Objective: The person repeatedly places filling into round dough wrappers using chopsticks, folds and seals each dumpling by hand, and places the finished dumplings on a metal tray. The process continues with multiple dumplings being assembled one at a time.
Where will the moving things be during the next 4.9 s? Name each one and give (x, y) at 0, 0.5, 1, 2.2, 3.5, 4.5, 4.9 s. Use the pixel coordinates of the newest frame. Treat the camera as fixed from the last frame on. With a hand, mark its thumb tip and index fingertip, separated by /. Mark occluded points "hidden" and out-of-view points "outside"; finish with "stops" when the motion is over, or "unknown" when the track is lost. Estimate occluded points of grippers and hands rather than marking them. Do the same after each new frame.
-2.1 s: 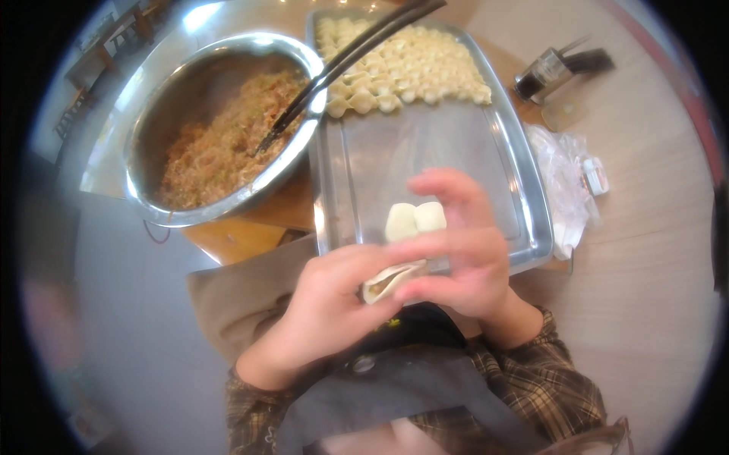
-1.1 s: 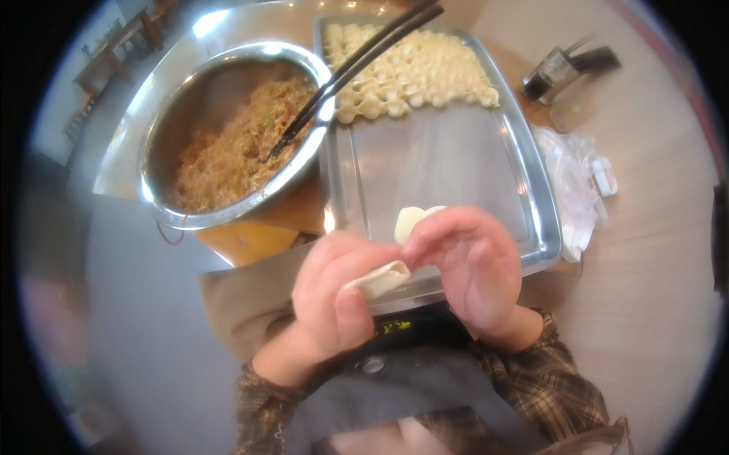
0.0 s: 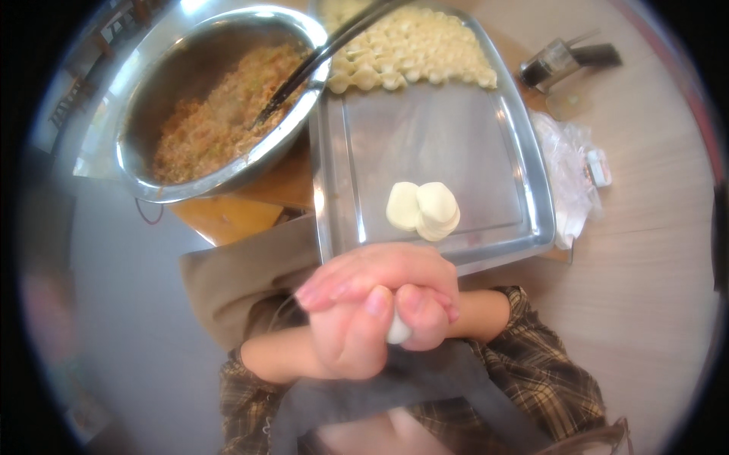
filled dumpling: (398, 325) (402, 325) (391, 340) (396, 237) hidden hidden hidden
round dough wrapper: (435, 200) (435, 200) (435, 200) (435, 200) (435, 200) (451, 174) (377, 212)
left hand: (344, 289)/(306, 285) (334, 289)/(305, 296) (322, 287)/(306, 304) (376, 239)/(372, 224) (330, 253)/(298, 154) (316, 177)/(368, 154) (316, 181)/(405, 166)
right hand: (379, 276)/(342, 265) (393, 287)/(367, 246) (396, 313)/(351, 261) (401, 247)/(386, 213) (453, 131)/(446, 113) (461, 176)/(452, 167) (398, 217)/(403, 187)

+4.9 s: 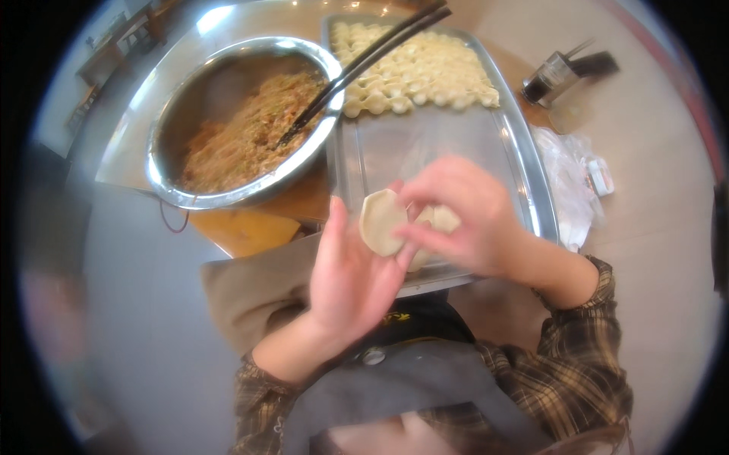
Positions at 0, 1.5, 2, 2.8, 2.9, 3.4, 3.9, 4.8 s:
round dough wrapper: (383, 222) (385, 236) (394, 226) (377, 219) (382, 221) (340, 205) (315, 206) (308, 203)
pair of long dark chopsticks: (353, 68) (353, 68) (353, 68) (353, 68) (353, 68) (353, 68) (323, 67) (326, 96)
left hand: (330, 197)/(408, 183) (311, 248)/(398, 180) (405, 249)/(402, 182) (366, 216)/(393, 181) (351, 206)/(380, 177) (316, 182)/(358, 163) (308, 187)/(346, 168) (303, 193)/(336, 170)
right hand: (403, 227)/(405, 201) (393, 263)/(391, 245) (404, 250)/(403, 241) (400, 227)/(395, 227) (408, 213)/(400, 213) (410, 96)/(398, 81) outside/(416, 11) (395, 22)/(385, 44)

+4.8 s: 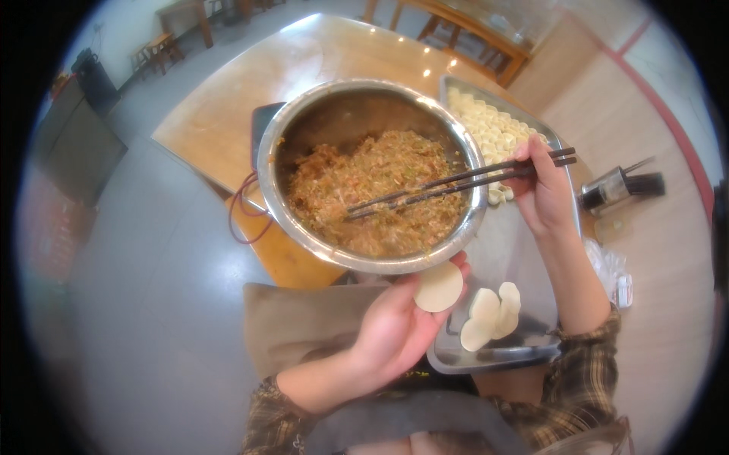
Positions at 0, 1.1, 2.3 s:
round dough wrapper: (437, 286) (447, 294) (466, 310)
pair of long dark chopsticks: (465, 182) (560, 276) (513, 193)
left hand: (424, 269)/(447, 251) (428, 271)/(462, 264) (424, 278)/(481, 279)
right hand: (540, 138)/(526, 155) (647, 245)/(629, 258) (485, 340)/(492, 327)

